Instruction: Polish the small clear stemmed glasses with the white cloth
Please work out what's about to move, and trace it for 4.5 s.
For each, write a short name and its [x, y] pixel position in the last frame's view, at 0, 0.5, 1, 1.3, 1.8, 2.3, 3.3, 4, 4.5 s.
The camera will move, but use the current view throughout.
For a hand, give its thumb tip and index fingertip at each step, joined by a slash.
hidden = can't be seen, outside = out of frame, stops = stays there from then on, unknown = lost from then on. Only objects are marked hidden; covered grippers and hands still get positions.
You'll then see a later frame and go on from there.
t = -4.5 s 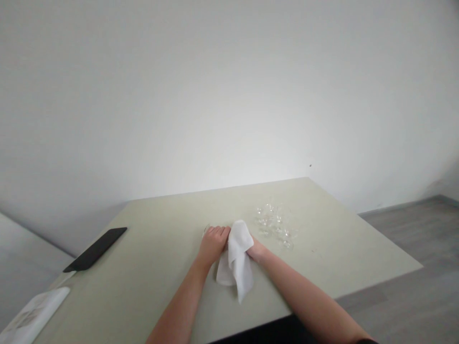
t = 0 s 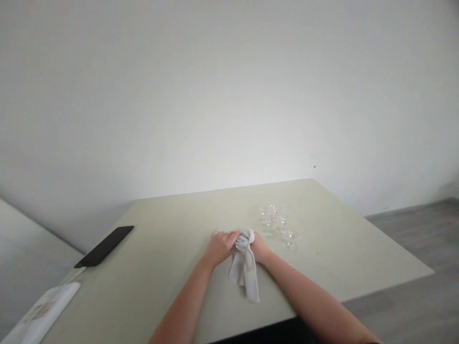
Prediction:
white cloth: hidden [244, 264] [240, 255] [238, 250] [239, 253] [238, 258] [236, 265] stops
small clear stemmed glass: [226, 240] [226, 239] [228, 227] [233, 227] stops
left hand: [233, 244]/[238, 237] [233, 245]/[237, 239] [233, 231]/[226, 221] [232, 231]/[234, 223] [238, 235]/[238, 223] [231, 227]/[232, 224] [221, 224]/[229, 223] [225, 225]/[231, 222] [233, 230]/[233, 224]

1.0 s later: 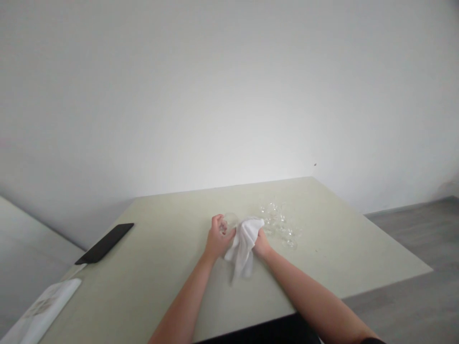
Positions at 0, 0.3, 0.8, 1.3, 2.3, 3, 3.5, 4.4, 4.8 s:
white cloth: [240, 253] [238, 248] [238, 250] [238, 256] [235, 263] [236, 262] [237, 261] [245, 265] [238, 249]
small clear stemmed glass: [227, 225] [233, 225] [234, 227] [231, 225] [230, 229] [231, 228] [232, 226] [231, 225] [216, 220]
left hand: [233, 228]/[226, 219] [232, 229]/[234, 221] [238, 233]/[238, 221] [230, 225]/[232, 221] [221, 221]/[229, 221] [224, 223]/[231, 220] [232, 228]/[232, 222] [234, 227]/[235, 222] [223, 221]/[217, 213]

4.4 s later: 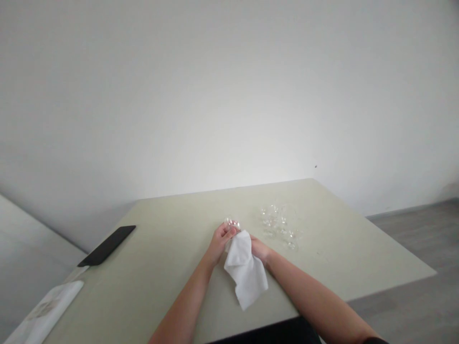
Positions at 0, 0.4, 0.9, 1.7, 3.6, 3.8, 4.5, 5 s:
white cloth: [245, 268] [239, 251] [236, 258] [243, 282] hidden [247, 309] [247, 304] [249, 303]
small clear stemmed glass: [232, 227] [217, 223] [224, 222] [224, 223] [267, 237] [269, 238] [275, 239] [275, 239]
left hand: [235, 229]/[235, 224] [224, 223]/[218, 215] [232, 229]/[224, 215] [232, 227]/[224, 217] [255, 258]/[266, 253] [257, 258]/[269, 252] [254, 250]/[254, 236] [247, 244]/[242, 228]
right hand: [236, 240]/[233, 239] [242, 229]/[239, 231] [235, 239]/[231, 239] [236, 275]/[231, 274] unknown

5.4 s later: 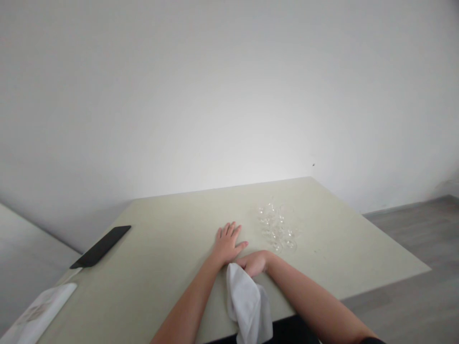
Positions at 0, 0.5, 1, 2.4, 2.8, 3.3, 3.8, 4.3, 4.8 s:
bunch of clear stemmed glasses: [270, 215] [270, 215] [270, 215] [270, 215] [270, 215] [270, 215] [271, 213] [237, 210] [208, 220]

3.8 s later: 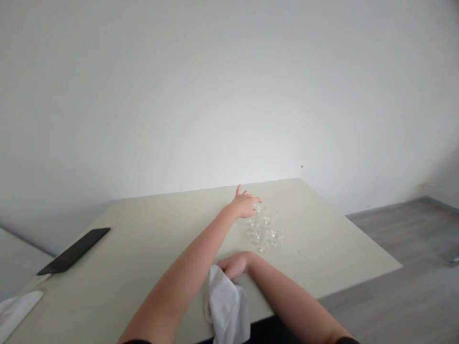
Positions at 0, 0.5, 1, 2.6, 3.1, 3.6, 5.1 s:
bunch of clear stemmed glasses: [257, 215] [223, 212] [192, 222] [189, 220] stops
bunch of clear stemmed glasses: [268, 235] [268, 235] [268, 235] [268, 235] [266, 236] [224, 231] [176, 249]
left hand: [255, 211]/[261, 205] [221, 207]/[223, 207] [195, 213]/[193, 213] [265, 221]/[275, 222] [264, 225]/[267, 230] [224, 228]/[227, 232] [181, 239]/[176, 235]

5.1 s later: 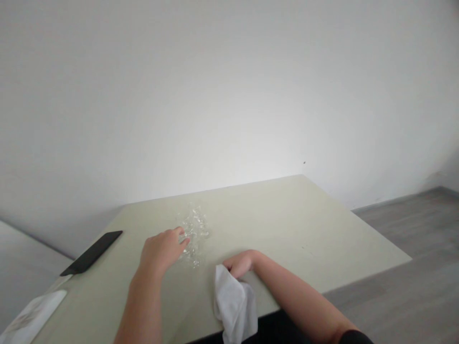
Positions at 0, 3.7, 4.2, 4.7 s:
left hand: [188, 239]/[182, 236] [241, 261]/[244, 253] stops

